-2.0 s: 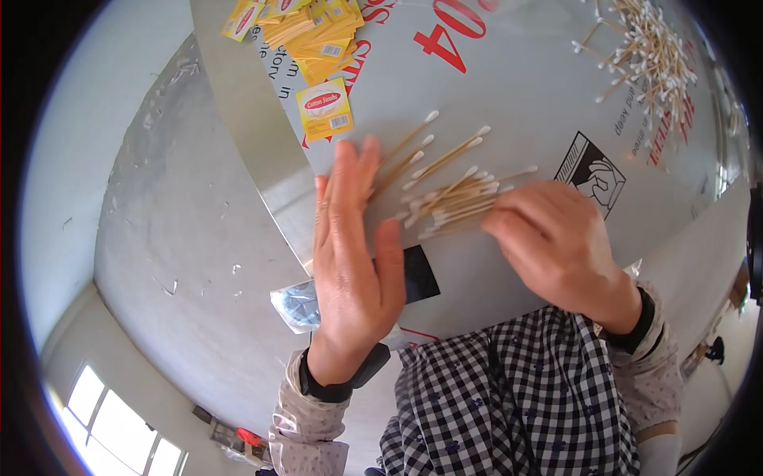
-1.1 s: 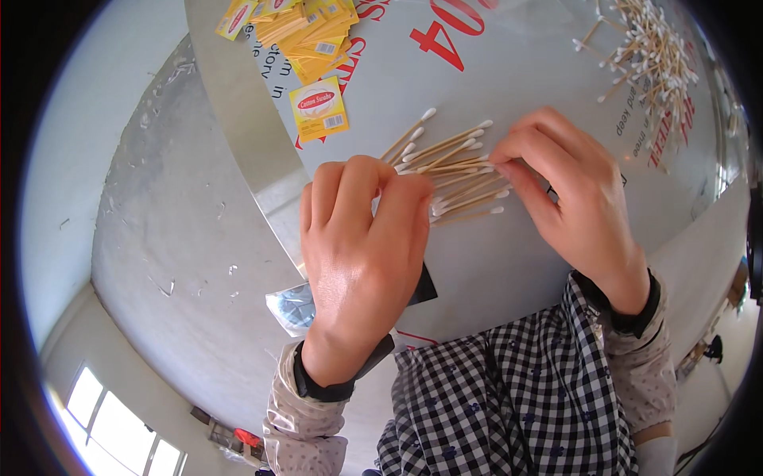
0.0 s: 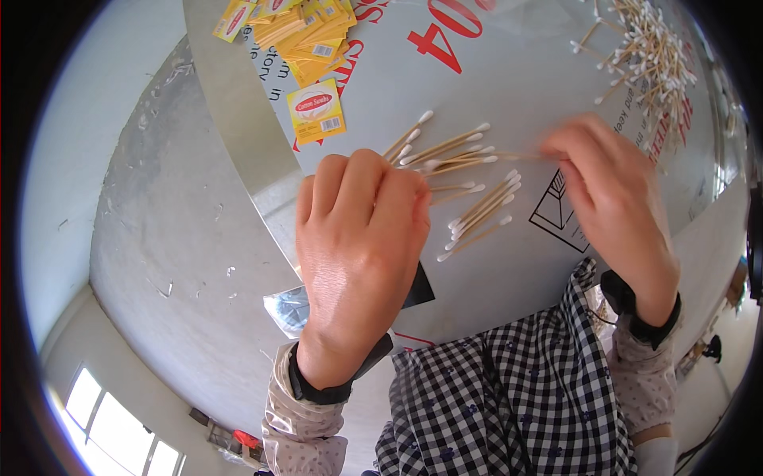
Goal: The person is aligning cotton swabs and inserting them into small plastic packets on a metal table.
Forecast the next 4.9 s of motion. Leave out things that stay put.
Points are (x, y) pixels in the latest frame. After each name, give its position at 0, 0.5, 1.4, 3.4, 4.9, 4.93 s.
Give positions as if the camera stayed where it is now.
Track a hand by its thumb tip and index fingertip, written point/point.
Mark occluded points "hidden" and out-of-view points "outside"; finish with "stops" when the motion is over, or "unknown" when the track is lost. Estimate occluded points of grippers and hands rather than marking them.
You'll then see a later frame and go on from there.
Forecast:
bunch of cotton swabs: (451, 178) (451, 178) (451, 178) (483, 184) hidden hidden
cotton swab missing a tip: (525, 156) (565, 162) (643, 259) hidden hidden hidden
left hand: (409, 197)/(409, 195) (422, 236)/(422, 233) (476, 161)/(487, 147) (474, 257)/(469, 186) unknown
right hand: (570, 157)/(567, 151) (590, 194)/(586, 163) (630, 278)/(625, 275) (545, 167)/(550, 162) (521, 209)/(528, 210) (520, 208)/(527, 209)

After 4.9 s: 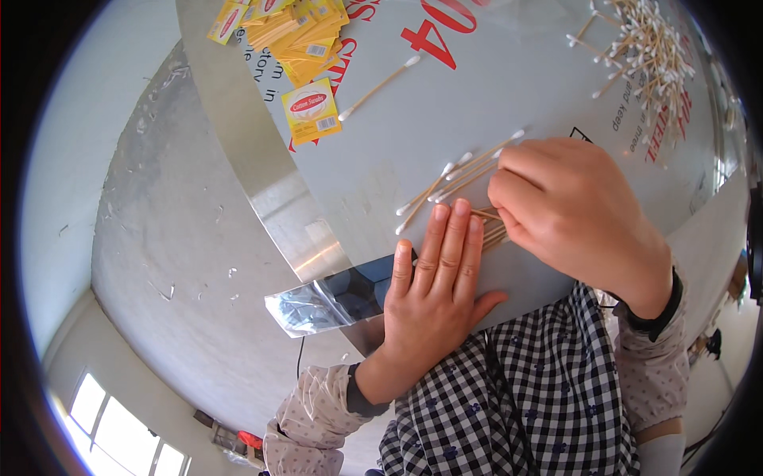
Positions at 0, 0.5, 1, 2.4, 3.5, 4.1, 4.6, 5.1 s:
bunch of cotton swabs: hidden (469, 201) (460, 204) (460, 204) (450, 197) (458, 194) (467, 179) (470, 182)
cotton swab: (379, 88) (379, 88) (379, 88) (411, 119) (424, 153) hidden hidden hidden
cotton swab: (489, 215) (638, 244) hidden hidden hidden hidden hidden hidden
right hand: (521, 204)/(527, 205) (648, 249)/(654, 245) (634, 280)/(637, 277) (534, 139)/(517, 120) (525, 114)/(452, 56) (570, 191)/(559, 141) (525, 230)/(511, 213) (534, 227)/(521, 209)

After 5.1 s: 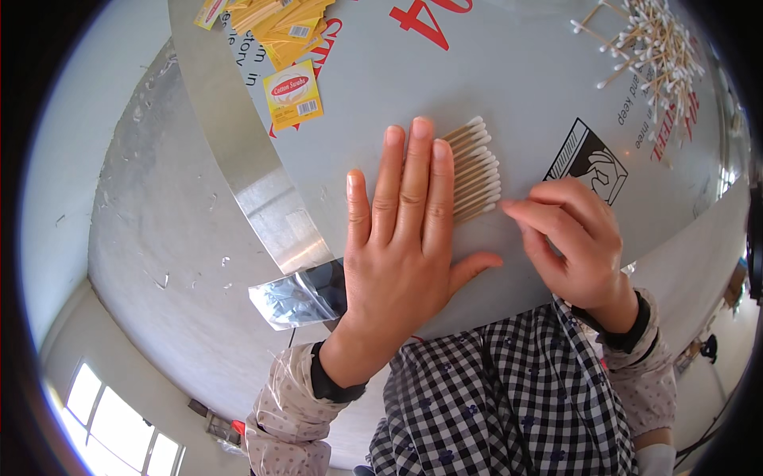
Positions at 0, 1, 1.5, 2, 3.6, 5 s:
bunch of cotton swabs: (465, 173) (463, 169) (463, 167) (457, 177) hidden (472, 198)
cotton swab: (475, 214) (472, 220) (609, 247) hidden hidden hidden
right hand: (530, 223)/(516, 204) (512, 222)/(509, 206) (623, 262)/(626, 251) (655, 273)/(662, 269) (522, 212)/(508, 203) (529, 171)/(505, 164)

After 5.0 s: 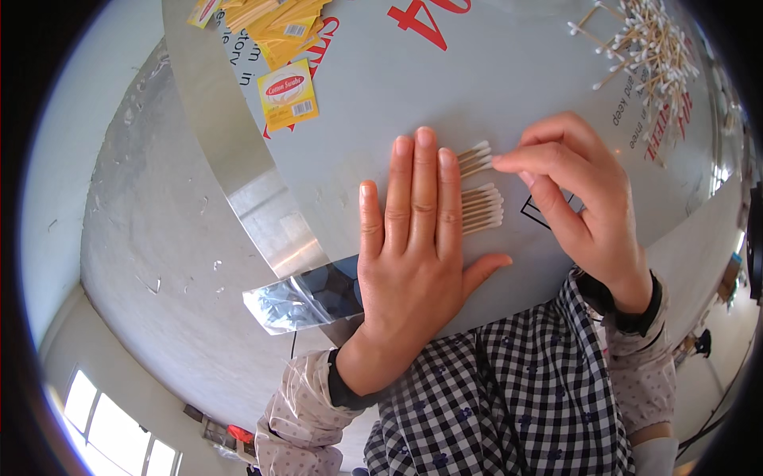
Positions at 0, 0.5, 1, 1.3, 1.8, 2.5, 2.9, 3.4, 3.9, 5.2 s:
bunch of cotton swabs: (475, 198) (468, 200) (461, 203) (456, 204) (453, 210) stops
cotton swab: (609, 76) (609, 76) (609, 79) (581, 69) (474, 135) (447, 175) (438, 171) stops
right hand: (531, 170)/(508, 164) (527, 165)/(507, 160) (637, 84)/(629, 63) (613, 71)/(611, 63) (552, 114)/(537, 86) (513, 156)/(491, 154) (550, 196)/(534, 188) (522, 233)/(526, 229) (521, 241)/(516, 234) (641, 267)/(646, 265)

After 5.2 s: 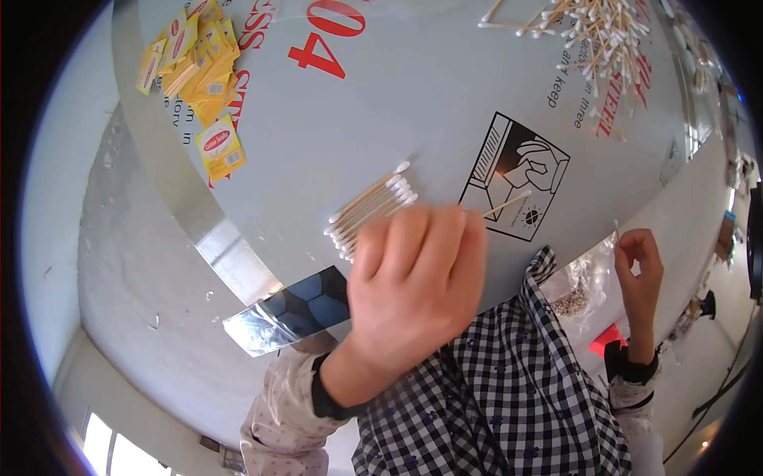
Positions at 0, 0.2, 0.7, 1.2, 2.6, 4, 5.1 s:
bunch of cotton swabs: (373, 214) (373, 214) (373, 214) (405, 213) (381, 457) (297, 329) (310, 303)
clear plastic packet: (259, 327) (259, 327) (259, 327) (259, 327) (259, 327) (259, 327) (280, 311)
cotton swab: (503, 206) (493, 236) hidden hidden hidden hidden hidden
left hand: (448, 245)/(456, 230) (450, 262)/(454, 255) (388, 273)/(368, 252) (451, 265)/(361, 185) unknown
right hand: (620, 249)/(625, 246) (614, 261)/(616, 258) (625, 250)/(625, 243) (512, 164)/(409, 84) (635, 461)/(665, 438) (314, 213)/(282, 170) (332, 231)/(264, 202)

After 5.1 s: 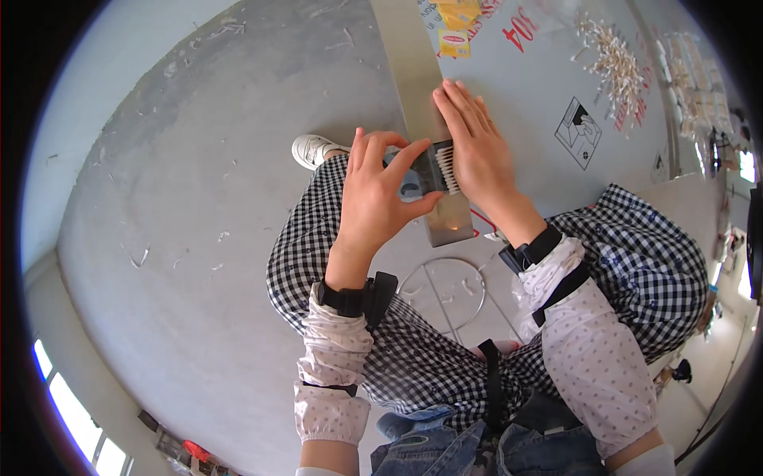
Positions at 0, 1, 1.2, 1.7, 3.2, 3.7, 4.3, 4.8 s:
bunch of cotton swabs: (446, 168) (436, 164) (430, 170) (422, 173) (430, 174) (431, 174) (430, 174) (424, 177)
yellow label card: (454, 44) (454, 44) (454, 44) (454, 44) (462, 43) (463, 53) (460, 164) (451, 168)
left hand: (429, 192)/(425, 143) (431, 190)/(427, 143) (432, 191)/(427, 144) (434, 192)/(429, 141) (426, 165)/(408, 174) (420, 160)/(402, 178) (420, 161)/(404, 172) (423, 161)/(406, 169)
right hand: (464, 132)/(441, 89) (440, 117)/(424, 80) (438, 124)/(428, 85) (436, 136)/(425, 93) (462, 54)/(468, 34) (466, 61)/(478, 47) (471, 157)/(471, 164) (463, 159)/(468, 163)

